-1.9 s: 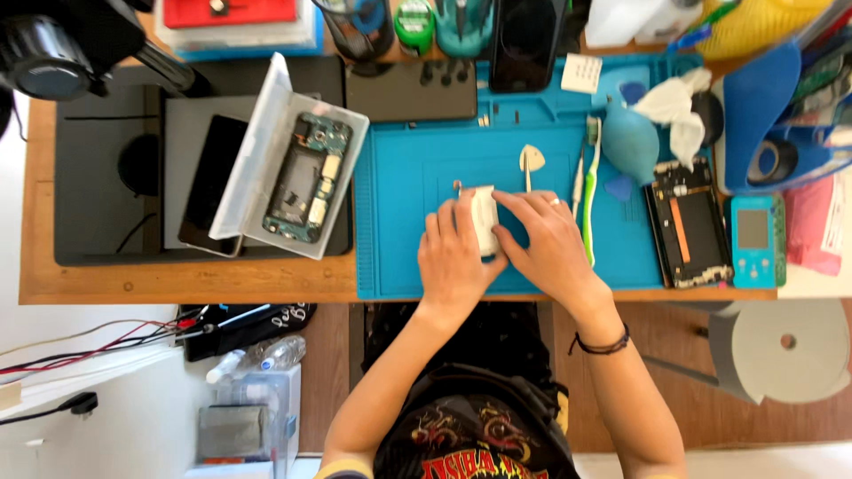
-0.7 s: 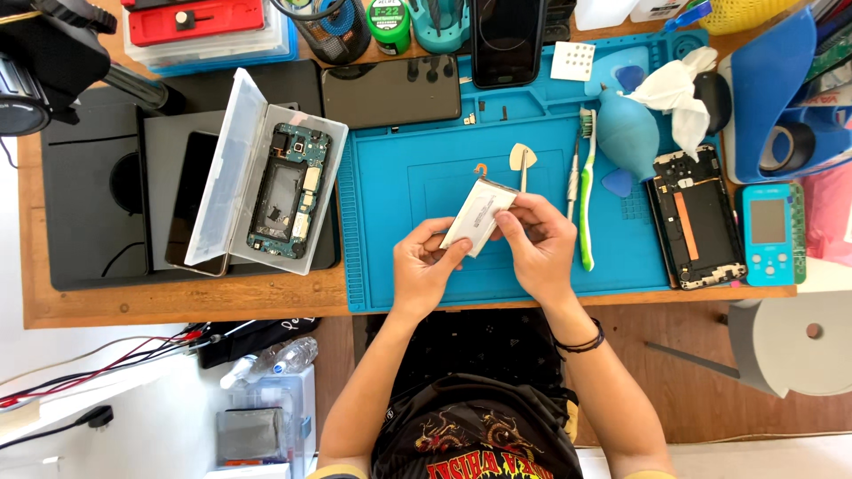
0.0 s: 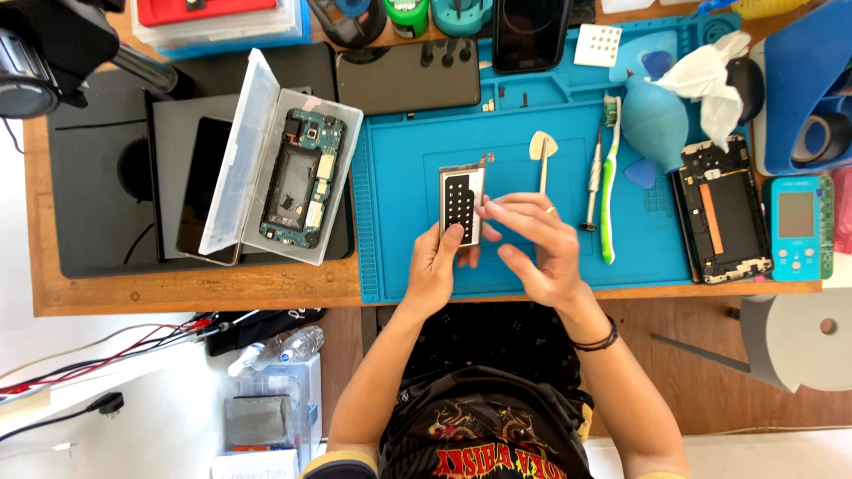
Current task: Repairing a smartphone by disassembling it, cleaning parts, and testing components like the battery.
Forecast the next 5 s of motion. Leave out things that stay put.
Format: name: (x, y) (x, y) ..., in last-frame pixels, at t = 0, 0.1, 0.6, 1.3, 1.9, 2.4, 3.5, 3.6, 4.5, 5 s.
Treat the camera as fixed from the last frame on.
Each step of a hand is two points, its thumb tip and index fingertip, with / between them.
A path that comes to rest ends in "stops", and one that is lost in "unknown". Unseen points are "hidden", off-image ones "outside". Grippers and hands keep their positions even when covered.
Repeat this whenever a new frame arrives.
white phone battery: (461, 205) (461, 207) (485, 189) (483, 202) (438, 206) (410, 214) (410, 212) (411, 211) (420, 215) (411, 221)
black phone midframe with copper strip: (720, 210) (720, 210) (720, 210) (705, 194) (671, 236) (466, 187) (476, 201) stops
phone display panel: hidden hidden hidden hidden (718, 209) (718, 209) (702, 193) (701, 191) (701, 212) (556, 241)
left hand: (462, 217)/(493, 239) (464, 222)/(492, 235) (464, 219)/(448, 174) (464, 224)/(448, 185) (448, 224)/(409, 189) (430, 220)/(391, 185) (423, 221)/(386, 191) (423, 220)/(386, 189) (433, 219)/(395, 190) (447, 225)/(405, 191)
right hand: (495, 248)/(485, 208) (492, 253)/(488, 213) (565, 239)/(562, 226) (669, 228)/(768, 186) (627, 266)/(749, 230) (437, 212)/(495, 144) (660, 222)/(766, 178) (660, 221)/(765, 176) (665, 233)/(750, 184) (533, 273)/(591, 213)

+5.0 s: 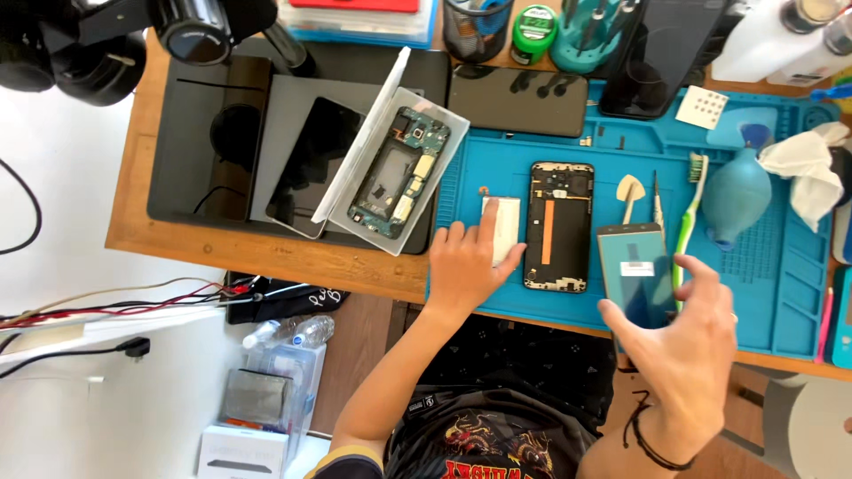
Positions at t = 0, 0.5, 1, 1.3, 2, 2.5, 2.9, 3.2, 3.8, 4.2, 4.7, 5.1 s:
black phone midframe with copper strip: (559, 226) (559, 226) (559, 226) (559, 226) (442, 218) (443, 198) (551, 224) (563, 230) (581, 209) (594, 195) stops
phone display panel: (638, 279) (560, 215) (561, 214) (570, 209) (447, 205) (447, 189) (554, 217) (565, 222) (576, 222) (570, 242) (558, 260) (567, 257)
left hand: (523, 243)/(492, 202) (514, 238)/(495, 199) (510, 236)/(498, 203) (522, 250)/(507, 218) (394, 250)/(396, 214) (457, 252)/(396, 195) (543, 268)/(506, 208) (545, 268)/(519, 212) (525, 251)/(524, 225) (523, 269)/(523, 254) (517, 278)/(610, 276) (472, 251)/(556, 251)
right hand: (608, 305)/(677, 259) (529, 231)/(599, 187) (524, 234)/(603, 181) (533, 228)/(616, 172) (496, 178)/(489, 132) (493, 165)/(485, 133) (603, 195)/(611, 165) (609, 203)/(621, 171) (608, 206)/(616, 171) (604, 232)/(609, 208) (598, 242)/(593, 207) (617, 237)/(629, 183)

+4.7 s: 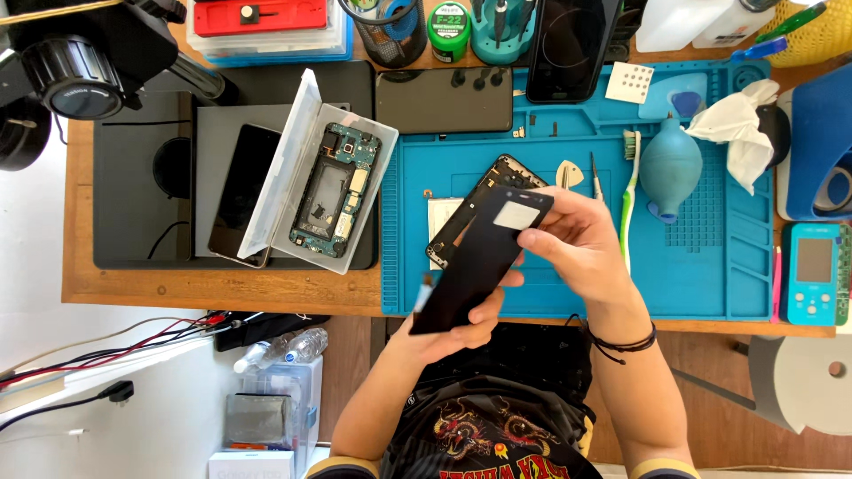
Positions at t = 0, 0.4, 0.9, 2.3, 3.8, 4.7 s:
phone display panel: (481, 259) (496, 254) (482, 263) (456, 205) stops
left hand: (445, 282)/(530, 270) (409, 257)/(491, 247) (438, 272)/(515, 259) (423, 225)/(481, 214) (437, 243)/(470, 215) (424, 234)/(477, 210)
right hand: (522, 235)/(512, 200) (538, 228)/(541, 173) (493, 274)/(507, 202) (451, 296)/(450, 274) (450, 301)/(459, 286) (449, 300)/(450, 277)

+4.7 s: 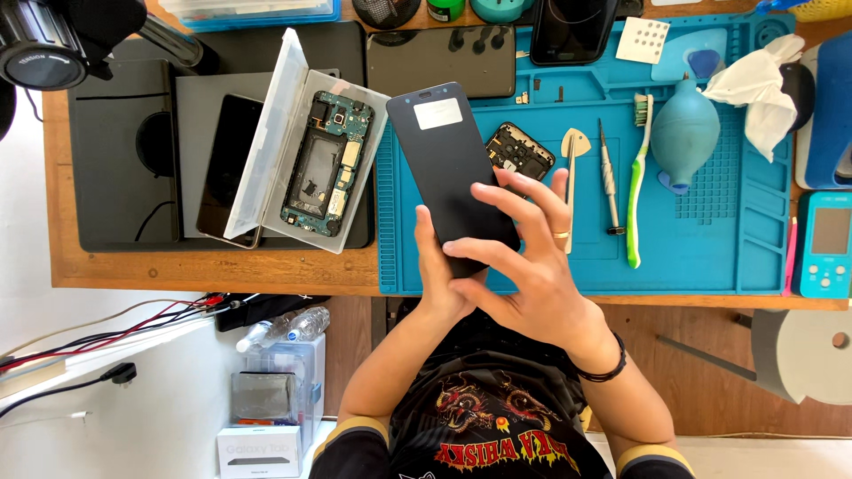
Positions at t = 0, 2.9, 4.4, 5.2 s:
phone display panel: (451, 176) (444, 156) (443, 168) (431, 174)
crumpled white tissue: (756, 90) outside (441, 256) (444, 277)
left hand: (420, 207)/(477, 180) (409, 176)/(467, 150) (404, 185)/(484, 166) (395, 186)/(465, 158)
right hand: (448, 274)/(449, 250) outside (453, 264)/(430, 273) (451, 274)/(436, 284)

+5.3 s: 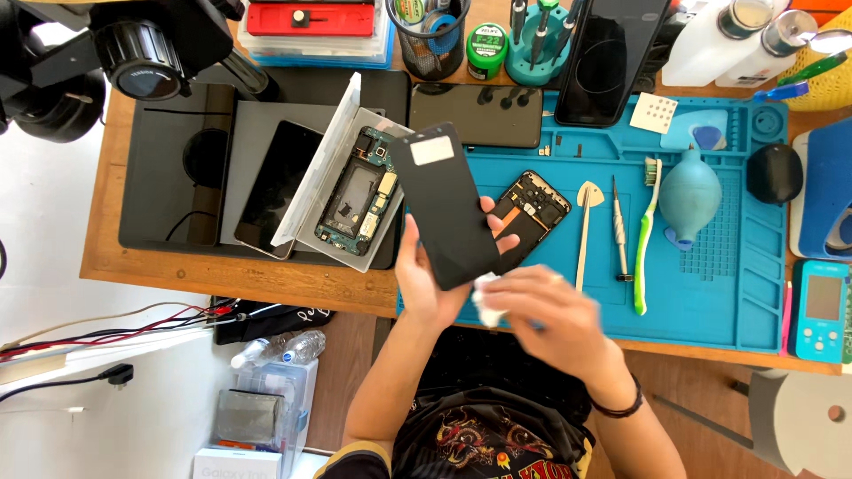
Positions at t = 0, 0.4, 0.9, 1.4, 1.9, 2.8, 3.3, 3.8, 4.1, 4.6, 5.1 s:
phone display panel: (446, 206) (444, 203) (438, 216) (464, 220) (472, 231) (476, 228) (485, 252) (469, 242) (490, 252) (488, 213) (488, 217)
crumpled white tissue: (489, 299) (475, 269) (504, 260) (494, 237) (493, 260) (482, 242) (537, 232) (513, 282) (548, 242) (506, 276) (509, 270)
left hand: (410, 215)/(469, 189) (415, 220)/(467, 193) (410, 228)/(457, 197) (433, 241)/(479, 217) (442, 254)/(493, 238) (444, 268)/(477, 251) (446, 259)/(485, 227) (435, 253)/(494, 226) (450, 254)/(490, 230) (454, 224)/(510, 211) (454, 224)/(514, 209)
right hand: (501, 299)/(487, 303) (483, 270)/(467, 270) (512, 262)/(492, 258) (493, 245)/(481, 241) (492, 262)/(478, 256) (474, 269)/(452, 251) (532, 232)/(520, 229) (501, 298)/(491, 288) (534, 248)/(524, 245) (499, 286)/(482, 283) (506, 268)/(498, 265)

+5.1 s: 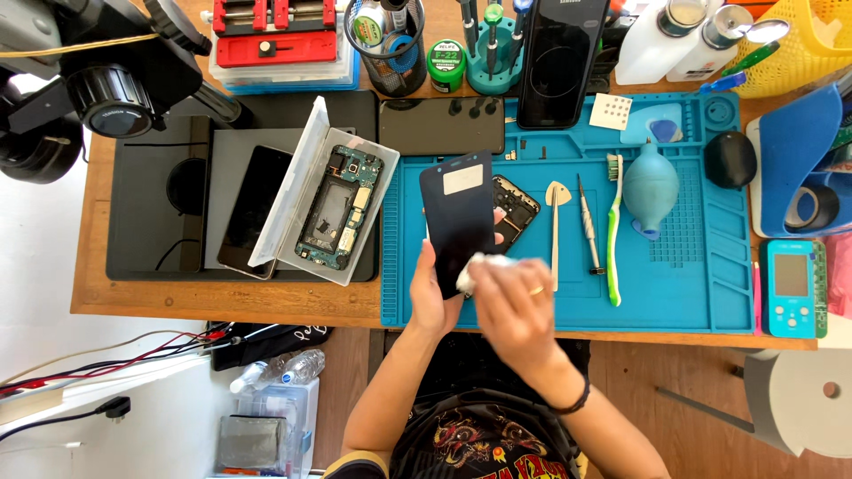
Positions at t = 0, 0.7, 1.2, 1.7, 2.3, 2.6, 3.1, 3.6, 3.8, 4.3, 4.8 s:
phone display panel: (459, 222) (477, 246) (461, 231) (441, 221) (439, 204) (468, 219) (602, 232) (715, 254) (708, 241) stops
crumpled white tissue: (479, 271) (493, 245) (473, 288) (556, 282) (455, 273) (522, 240) (639, 306) (745, 307) (744, 299) (668, 240) (648, 253)
left hand: (426, 232)/(483, 213) (443, 259)/(474, 229) (429, 248)/(488, 228) (409, 231)/(456, 200) (413, 222)/(436, 190) (445, 233)/(461, 194) (608, 268)/(561, 187) (612, 293)/(622, 261) (532, 263)/(532, 233) (437, 238)/(424, 208) (450, 213)/(424, 206)
right hand: (476, 270)/(468, 267) (491, 248)/(482, 244) (475, 285)/(464, 283) (562, 258)/(541, 269) (459, 272)/(445, 248) (509, 238)/(520, 239) (604, 279)/(607, 266) (727, 278)/(717, 267) (733, 269)/(738, 260) (646, 220)/(678, 197) (457, 297)/(470, 219)

